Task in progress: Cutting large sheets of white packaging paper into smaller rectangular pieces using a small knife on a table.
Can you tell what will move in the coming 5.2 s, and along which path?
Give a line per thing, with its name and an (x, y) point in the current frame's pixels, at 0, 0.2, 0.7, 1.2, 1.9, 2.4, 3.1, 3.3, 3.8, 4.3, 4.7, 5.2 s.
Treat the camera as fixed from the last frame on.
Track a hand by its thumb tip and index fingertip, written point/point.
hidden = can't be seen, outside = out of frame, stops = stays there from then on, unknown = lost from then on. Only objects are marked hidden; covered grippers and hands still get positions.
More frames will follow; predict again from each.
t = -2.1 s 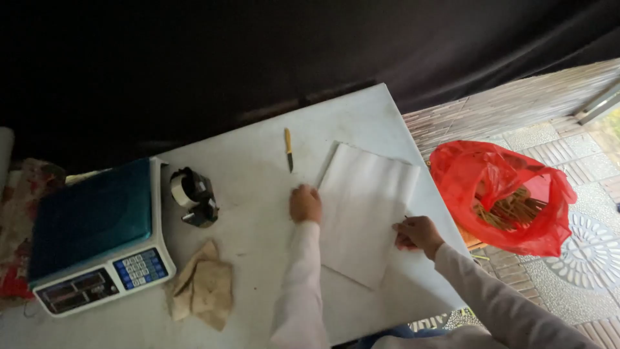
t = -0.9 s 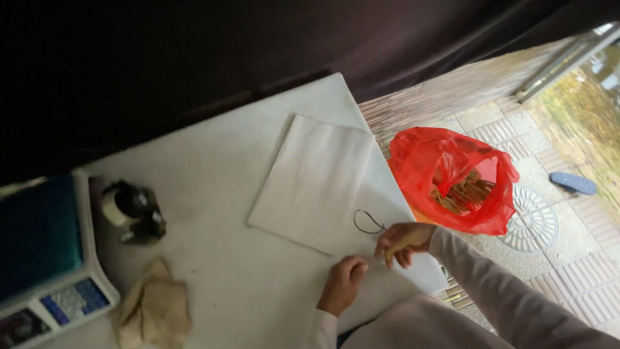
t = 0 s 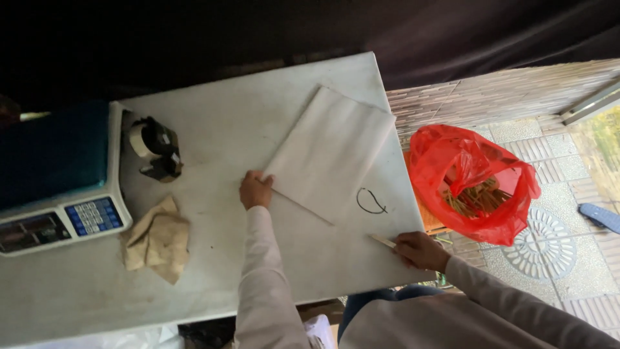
small knife with yellow handle: (392, 244) (390, 241) (396, 215) (393, 204) (393, 210) (392, 217) (390, 218) (390, 219) (393, 217) (395, 215) (394, 218) (399, 215)
white packaging paper: (329, 155) (333, 153) (339, 151) (346, 146) (348, 134) (354, 133) (355, 132) (355, 132) (356, 134) (356, 141) (354, 141) (361, 140)
left hand: (272, 175)/(260, 174) (273, 175)/(269, 174) (295, 183)/(285, 188) (311, 179)/(308, 180) (362, 186)/(364, 199) (373, 187)/(375, 195) (371, 185)/(372, 193) (370, 185)/(371, 193) (382, 194)/(378, 201) (389, 202)/(384, 209) stops
right hand: (397, 247)/(395, 252) (396, 244)/(393, 248) (397, 223)/(387, 221) (391, 210)/(385, 210) (402, 215)/(391, 207) (398, 230)/(392, 224) (396, 231)/(390, 226) (395, 233)/(390, 229) (395, 227)/(392, 221) (396, 221)/(388, 223) (397, 228)/(390, 229) (399, 221)/(394, 225)

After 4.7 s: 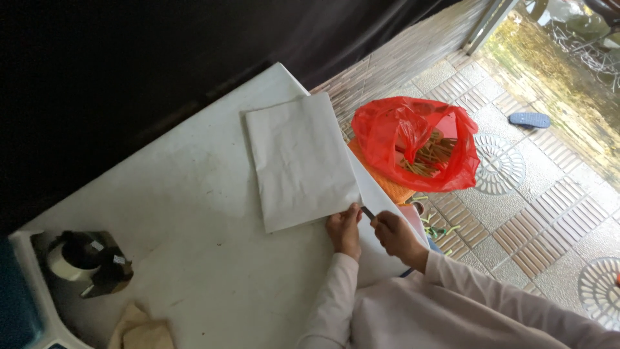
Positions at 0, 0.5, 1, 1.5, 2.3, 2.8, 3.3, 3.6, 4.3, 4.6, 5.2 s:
small knife with yellow handle: (372, 216) (375, 212) (367, 204) (368, 207) (366, 203) (363, 192) (365, 190) (369, 189) (358, 187) stops
white packaging paper: (301, 162) (308, 157) (303, 162) (305, 160) (298, 154) (312, 145) (309, 159) (306, 161) (297, 154) (304, 154) (301, 158)
left hand: (358, 201)/(357, 207) (361, 203)/(360, 205) (349, 204)/(347, 211) (354, 194)/(370, 214) (345, 192)/(354, 210) (347, 196)/(354, 213) (350, 181)/(363, 203) (356, 187)/(355, 193) (338, 186)/(345, 198) (345, 187)/(352, 201) (346, 189)/(348, 197)
right hand: (378, 223)/(372, 226) (377, 215)/(375, 220) (369, 204)/(366, 212) (372, 208)/(368, 220) (370, 205)/(369, 216) (369, 191)/(364, 201) (368, 191)/(364, 201) (373, 192)/(369, 200) (361, 189)/(358, 199) (363, 190)/(357, 199) (366, 193)/(362, 202)

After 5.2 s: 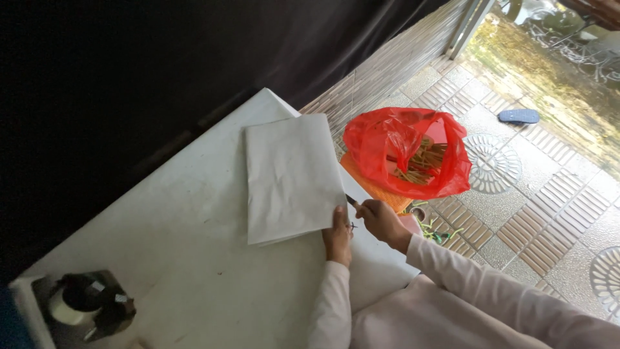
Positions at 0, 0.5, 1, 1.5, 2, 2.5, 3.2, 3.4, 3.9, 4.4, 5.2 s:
small knife with yellow handle: (355, 204) (357, 198) (356, 193) (354, 188) (355, 183) (360, 179) (360, 179) (358, 173) (359, 173) (382, 204) (394, 220)
white packaging paper: (294, 178) (298, 175) (296, 175) (300, 180) (304, 185) (312, 184) (308, 190) (313, 193) (314, 191) (330, 213) (330, 216)
left hand: (341, 205)/(344, 213) (341, 205)/(350, 219) (341, 205)/(349, 214) (346, 208)/(352, 217) (350, 214)/(348, 218) (354, 216)/(356, 219) (353, 222)/(355, 233) (357, 226)/(359, 232) (354, 227)/(352, 247) (375, 223)/(376, 227) (374, 215)/(371, 190)
right hand: (360, 207)/(358, 216) (365, 200)/(358, 209) (363, 195)/(358, 203) (359, 186)/(353, 194) (358, 182)/(354, 190) (366, 178)/(363, 184) (364, 180)/(363, 190) (358, 172)/(363, 184) (360, 173)/(362, 184) (383, 203)/(382, 211) (401, 224)/(399, 227)

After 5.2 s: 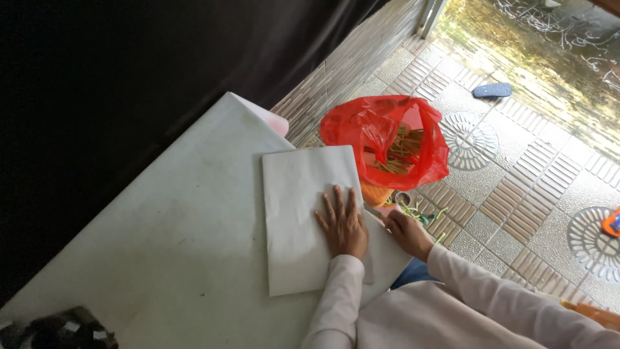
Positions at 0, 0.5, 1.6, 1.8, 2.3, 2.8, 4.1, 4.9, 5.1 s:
small knife with yellow handle: (379, 215) (375, 215) (377, 216) (379, 217) (373, 212) (373, 209) (366, 184) (342, 190) (351, 176)
white packaging paper: (313, 220) (312, 221) (317, 219) (317, 219) (314, 222) (315, 223) (319, 224) (320, 207) (327, 209)
left hand: (358, 214)/(352, 189) (358, 211)/(352, 189) (366, 216)/(356, 195) (365, 216)/(358, 195) (365, 214)/(357, 194) (365, 213)/(355, 192) (276, 238)/(266, 229) (333, 228)/(329, 223) (335, 227)/(325, 217)
right hand: (385, 219)/(384, 222) (380, 217)/(382, 223) (385, 230)/(379, 218) (387, 227)/(380, 218) (377, 217)/(372, 208) (378, 212)/(373, 207) (363, 193)/(357, 193) (332, 206)/(332, 196) (346, 196)/(346, 199)

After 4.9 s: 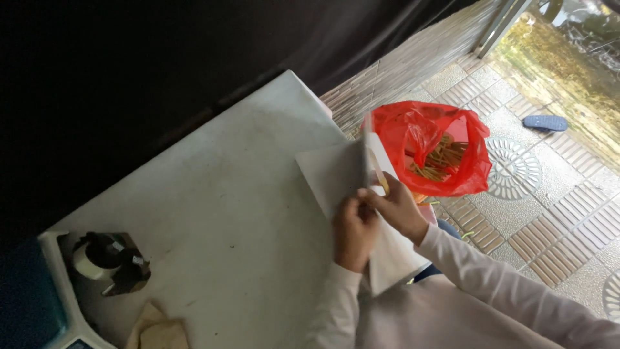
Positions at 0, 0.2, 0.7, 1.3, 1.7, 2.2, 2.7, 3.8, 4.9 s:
small knife with yellow handle: (381, 177) (392, 167) (412, 153) (468, 144) (447, 203) (444, 195) (429, 199) (402, 230) (328, 182)
white packaging paper: (356, 189) (364, 191) (343, 173) (325, 183) (281, 197) (272, 196) (259, 212) (311, 205) (294, 195)
left hand: (367, 210)/(363, 205) (371, 205)/(363, 195) (336, 218)/(338, 219) (283, 246)/(300, 243) (257, 306)/(249, 299) (233, 303)/(237, 306) (262, 281)/(252, 264) (256, 243)/(257, 248) (232, 168)/(235, 164)
right hand: (368, 191)/(369, 182) (383, 185)/(382, 187) (395, 170)/(395, 178) (439, 145)/(446, 169) (426, 203)/(433, 215) (423, 200)/(431, 207) (414, 209)/(420, 218) (412, 246)/(404, 245) (338, 193)/(327, 178)

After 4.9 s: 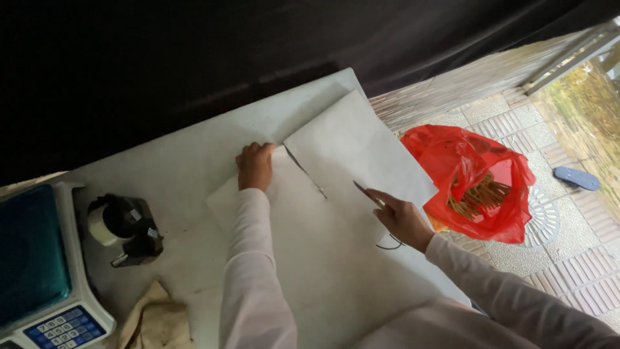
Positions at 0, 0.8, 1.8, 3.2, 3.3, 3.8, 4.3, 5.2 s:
small knife with yellow handle: (371, 197) (336, 201) (335, 208) (377, 251) (382, 251) (337, 194) (329, 197) (342, 217)
left hand: (267, 154)/(270, 151) (317, 194)/(306, 173) (314, 189)/(308, 168) (313, 187)/(306, 168) (313, 187)/(306, 168) (315, 190)/(306, 170) stops
right hand: (379, 212)/(370, 193) (348, 219)/(333, 199) (349, 228)/(332, 205) (397, 271)/(378, 251) (400, 265)/(385, 253) (347, 207)/(345, 194) (337, 209)/(340, 200) (350, 226)/(352, 227)

